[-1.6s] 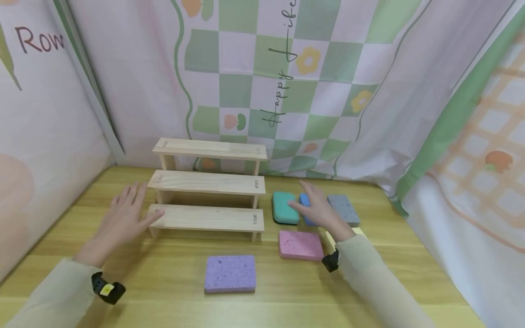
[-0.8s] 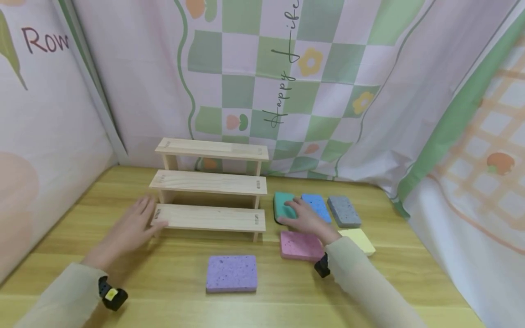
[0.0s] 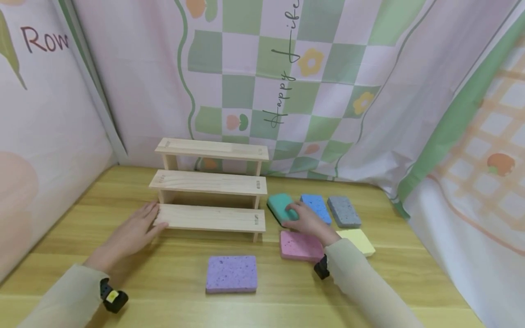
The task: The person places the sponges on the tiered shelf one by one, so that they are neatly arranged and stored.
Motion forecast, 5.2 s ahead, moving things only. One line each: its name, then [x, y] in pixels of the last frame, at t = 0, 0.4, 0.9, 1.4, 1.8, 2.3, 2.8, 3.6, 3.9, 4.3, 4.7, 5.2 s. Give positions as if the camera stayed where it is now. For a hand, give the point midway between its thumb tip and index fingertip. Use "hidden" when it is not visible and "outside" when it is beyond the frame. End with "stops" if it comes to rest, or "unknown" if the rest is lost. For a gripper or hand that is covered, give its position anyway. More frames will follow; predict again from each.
teal sponge with dark scouring pad: [282, 209] [283, 210] [283, 211] [287, 206] [292, 202] [297, 194] [304, 184] [297, 155] [283, 147] [263, 141] [247, 134] [223, 138]
right hand: [294, 217] [297, 219] [298, 219] [302, 213] [307, 208] [314, 200] [321, 190] [315, 163] [302, 154] [283, 148] [267, 142] [244, 146]

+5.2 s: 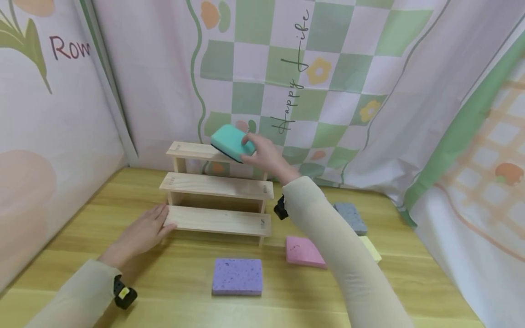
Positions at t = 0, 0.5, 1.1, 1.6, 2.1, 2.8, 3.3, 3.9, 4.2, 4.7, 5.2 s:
teal sponge with dark scouring pad: [232, 143] [218, 149] [210, 152] [208, 149] [207, 148] stops
right hand: [252, 151] [238, 155] [229, 156] [228, 152] [228, 154] [226, 155] [225, 153] [225, 155] [237, 157] [262, 160] [288, 164]

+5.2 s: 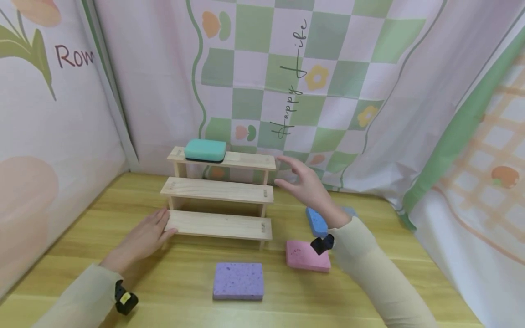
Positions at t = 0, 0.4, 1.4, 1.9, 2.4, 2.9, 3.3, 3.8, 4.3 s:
right hand: [287, 169] [314, 169] [339, 191] [336, 206] [332, 218] [331, 226] [330, 229] [329, 233] [329, 236]

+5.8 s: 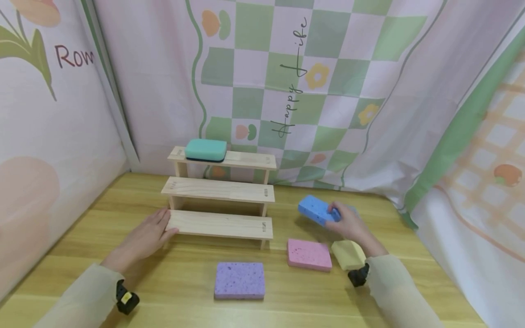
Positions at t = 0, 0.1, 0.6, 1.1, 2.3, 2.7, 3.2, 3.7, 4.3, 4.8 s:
blue sponge: [318, 211] [317, 209] [313, 199] [302, 184] [273, 161] [261, 158] [253, 158] [249, 159] stops
right hand: [338, 218] [337, 215] [330, 204] [321, 190] [291, 167] [279, 163] [270, 163] [265, 164] [266, 159] unknown

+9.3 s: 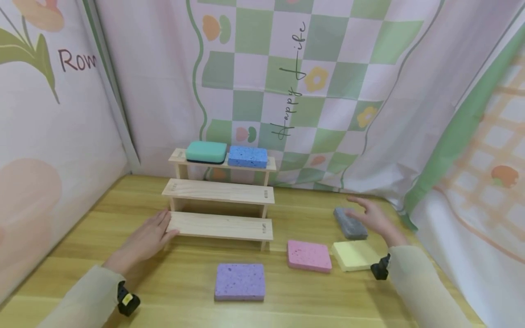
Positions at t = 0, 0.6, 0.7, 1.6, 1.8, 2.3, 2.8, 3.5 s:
gray sponge: [350, 223] [350, 223] [350, 223] [346, 222] [344, 223] [344, 222] [347, 221] [347, 205]
right hand: [357, 204] [356, 217] [356, 218] [355, 229] [355, 231] [356, 232] [360, 227] [362, 211]

